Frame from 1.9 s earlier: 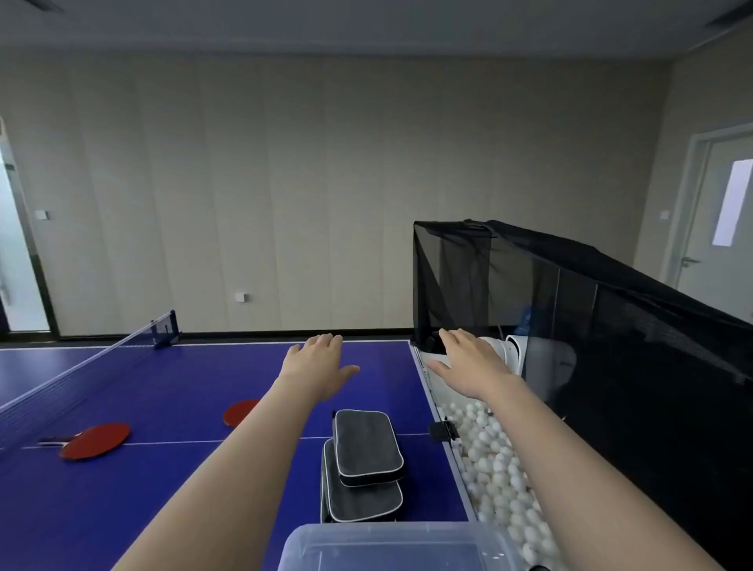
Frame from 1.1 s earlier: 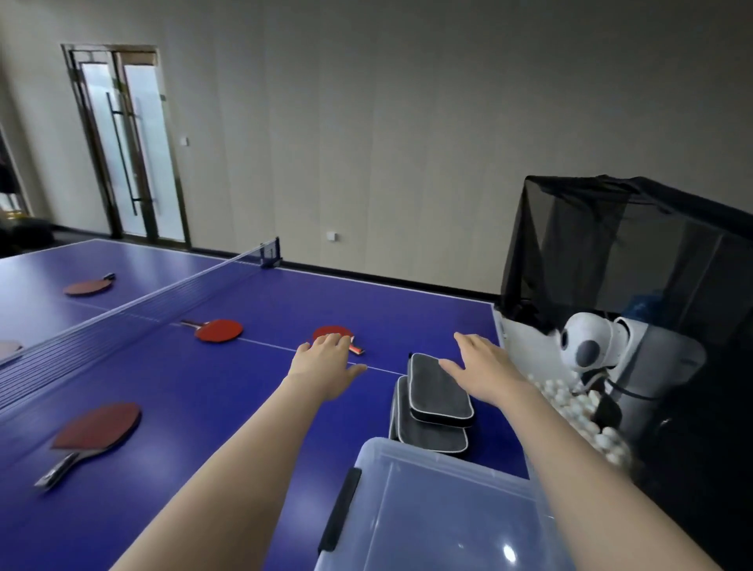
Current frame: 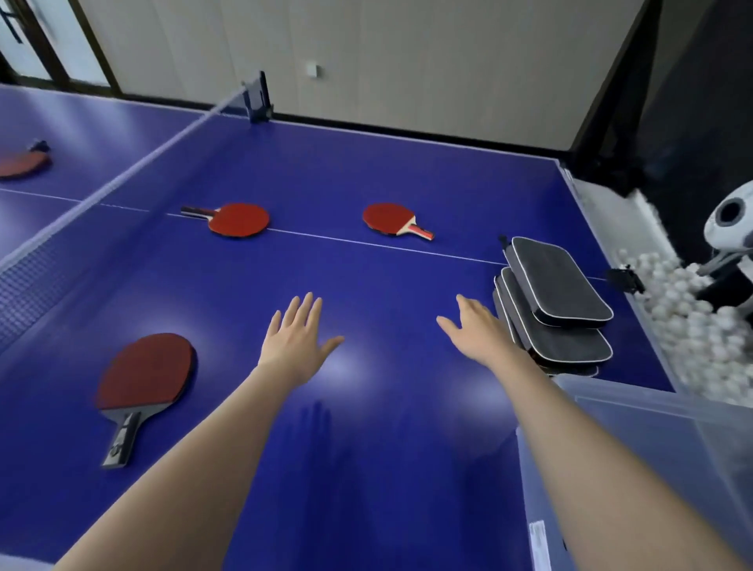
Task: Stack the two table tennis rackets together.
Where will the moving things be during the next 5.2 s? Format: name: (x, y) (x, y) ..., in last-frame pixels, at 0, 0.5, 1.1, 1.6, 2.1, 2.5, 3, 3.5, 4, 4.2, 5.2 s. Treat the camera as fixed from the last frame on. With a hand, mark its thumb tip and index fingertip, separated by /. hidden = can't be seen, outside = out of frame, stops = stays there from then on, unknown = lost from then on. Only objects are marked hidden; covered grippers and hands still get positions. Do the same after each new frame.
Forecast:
red racket with pale wood neck and red-black handle: (393, 220) (393, 220) (393, 220) (386, 224) (373, 238) (353, 298) (323, 378) (260, 423) (217, 426) (200, 424) (204, 431)
dark red racket with gray-black handle: (145, 380) (145, 380) (145, 380) (145, 380) (145, 380) (145, 380) (152, 381) (171, 404) (174, 428) (154, 439) hidden
left hand: (341, 333)/(316, 294) (356, 318)/(339, 293) (341, 306)/(322, 290) (340, 310)/(322, 292) (333, 308)/(319, 286) (274, 381)/(260, 356) (146, 448)/(116, 449) (161, 472)/(135, 488) (168, 494)/(172, 528) (142, 486)/(178, 512) (154, 491)/(165, 501)
right hand: (441, 316)/(461, 293) (426, 299)/(444, 287) (411, 242)/(428, 227) (403, 240)/(417, 236) (380, 265)/(392, 271) (351, 339)/(363, 347) (312, 428)/(327, 438) (224, 483)/(234, 490) (176, 489)/(197, 490) (164, 485)/(186, 481) (220, 436)/(232, 448)

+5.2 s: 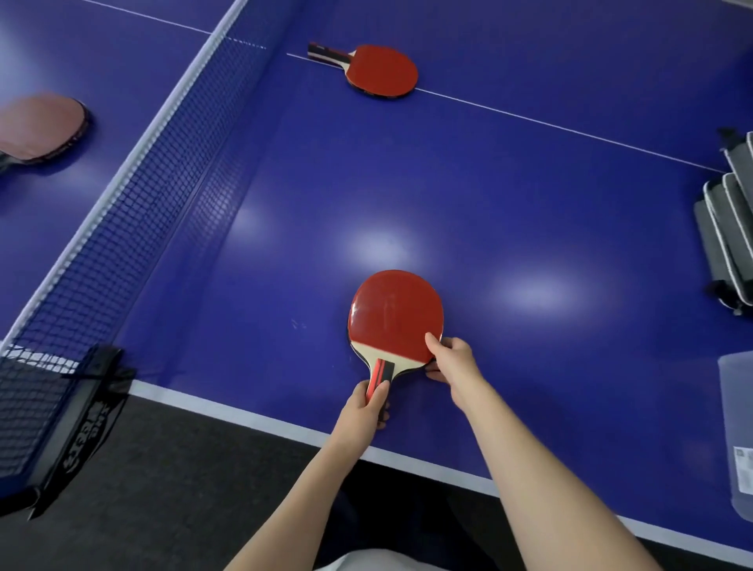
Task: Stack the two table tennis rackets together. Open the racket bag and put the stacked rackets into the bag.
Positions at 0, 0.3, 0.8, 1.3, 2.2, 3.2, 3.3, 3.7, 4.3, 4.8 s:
red racket with pale wood neck and red-black handle: (394, 324) (349, 305) (263, 282) (264, 286) (258, 278) stops
gray racket bag with white piping: (742, 165) (742, 165) (742, 165) (742, 165) (742, 165) (742, 165) (742, 165) (742, 165) (742, 165) (747, 204)
left hand: (385, 380)/(387, 388) (330, 361)/(337, 370) (228, 327)/(240, 335) (228, 359)/(222, 344) (356, 332)/(350, 296) outside outside outside outside outside/(744, 197)
right hand: (426, 333)/(428, 344) (380, 314)/(379, 326) (288, 289)/(303, 305) (286, 295)/(303, 310) (427, 348)/(442, 321) outside outside outside outside outside

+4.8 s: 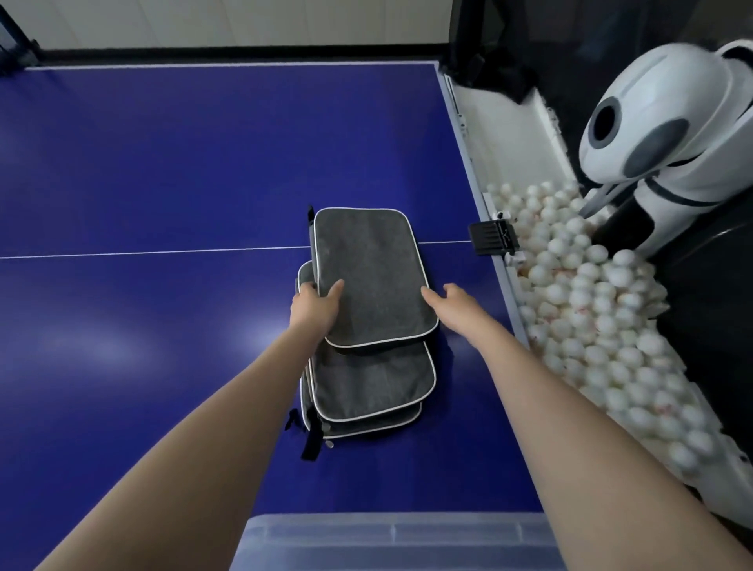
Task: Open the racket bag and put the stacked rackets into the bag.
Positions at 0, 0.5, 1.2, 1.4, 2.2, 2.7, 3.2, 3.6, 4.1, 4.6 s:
gray racket bag with white piping: (372, 277) (363, 270) (79, 392) outside hidden outside outside outside outside outside
left hand: (340, 278)/(320, 288) (321, 262)/(313, 286) outside outside unknown
right hand: (422, 284)/(444, 284) (404, 267)/(422, 267) (131, 402)/(167, 359) outside unknown

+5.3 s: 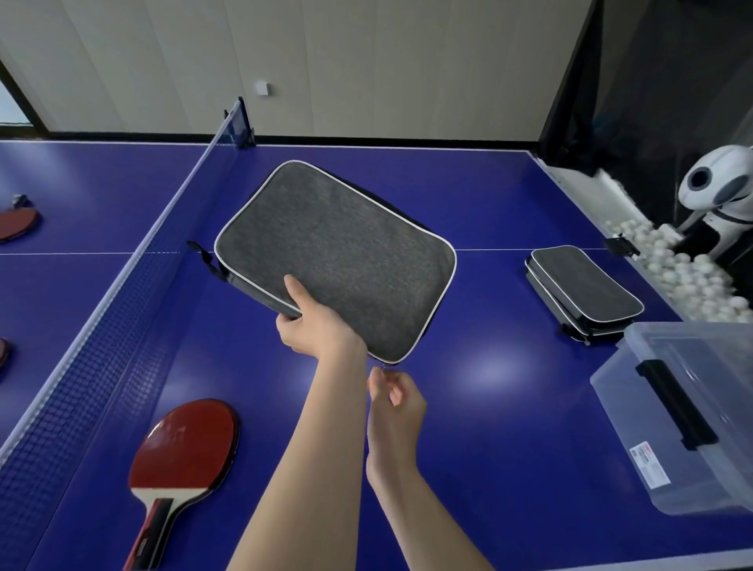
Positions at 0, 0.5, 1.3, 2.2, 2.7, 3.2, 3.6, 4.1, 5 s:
red racket with pale wood neck and red-black handle: (181, 459) (181, 459) (181, 459) (181, 459) (181, 459) (181, 459) (181, 459) (191, 460) (224, 431)
gray racket bag with white piping: (337, 260) (359, 346) (403, 402) (400, 450) stops
left hand: (287, 278)/(309, 313) (313, 325)/(313, 338) (435, 401)/(399, 358) (327, 444)/(301, 421) (354, 464)/(337, 431) (358, 462)/(339, 426) (294, 448)/(279, 423) (154, 453)/(126, 457) (184, 430)/(178, 433)
right hand: (375, 369)/(367, 381) (461, 348)/(446, 346) (437, 409)/(427, 410) (482, 440)/(494, 426) (443, 460)/(444, 427) (441, 461)/(443, 426) (384, 440)/(396, 415) (228, 452)/(252, 439) (253, 416)/(269, 406)

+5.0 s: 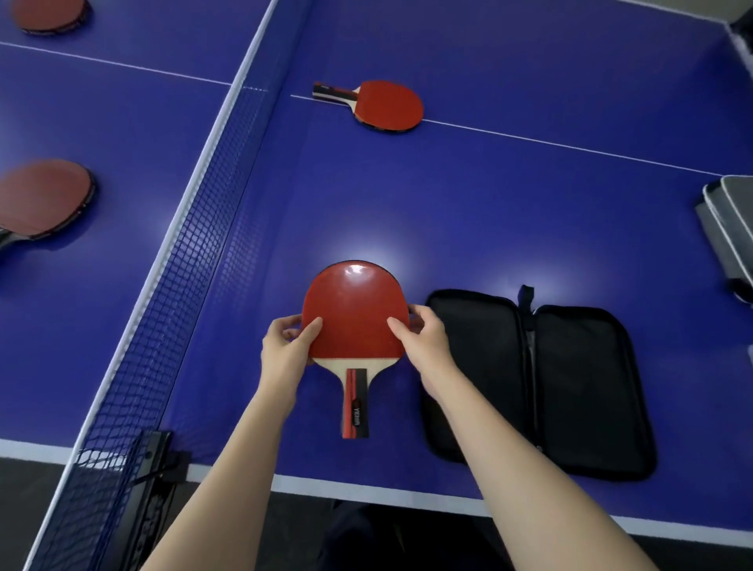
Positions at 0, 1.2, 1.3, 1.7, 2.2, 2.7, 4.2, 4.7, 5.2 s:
red racket with pale wood neck and red-black handle: (355, 326) (612, 373) (615, 374) (637, 378) (652, 382) (652, 382) hidden hidden hidden
gray racket bag with white piping: (533, 381) (533, 381) (533, 381) (533, 381) (520, 382) (620, 395) (611, 384) (660, 353) (668, 286)
left hand: (318, 318)/(304, 317) (560, 356)/(530, 353) (562, 357)/(532, 353) (547, 358)/(518, 348) (455, 389)/(425, 377) (603, 438)/(597, 382) (609, 382)/(546, 341) (673, 321)/(608, 298) (668, 261)/(590, 250)
right hand: (390, 318)/(401, 308) (623, 367)/(625, 358) (625, 367)/(627, 359) (642, 375)/(648, 367) (643, 410)/(649, 398) (642, 382)/(627, 375) (652, 384)/(646, 380) (732, 358)/(687, 343) outside/(732, 370)

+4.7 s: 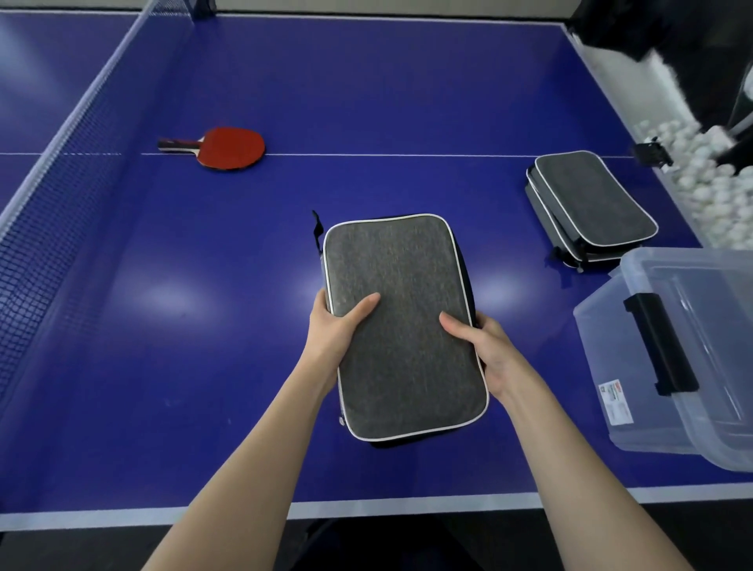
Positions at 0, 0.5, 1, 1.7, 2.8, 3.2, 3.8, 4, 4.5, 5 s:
gray racket bag with white piping: (402, 326) (358, 265) (309, 205) (308, 200) (376, 230) (387, 281) (375, 356) (377, 361) (392, 311) (337, 321)
left hand: (378, 295)/(350, 285) (325, 243)/(288, 245) (282, 195)/(239, 222) (279, 187)/(235, 217) (333, 190)/(296, 183) (361, 233)/(335, 192) (394, 318)/(410, 252) (400, 320)/(415, 258) (380, 262)/(354, 224) (288, 283)/(277, 275)
right hand: (439, 319)/(438, 313) (484, 328)/(462, 330) (355, 328)/(353, 336) (381, 324)/(380, 351) (505, 252)/(502, 252) (518, 207)/(510, 216) (461, 183)/(467, 188) (449, 193)/(457, 196) (484, 232)/(468, 234) (370, 267)/(370, 269)

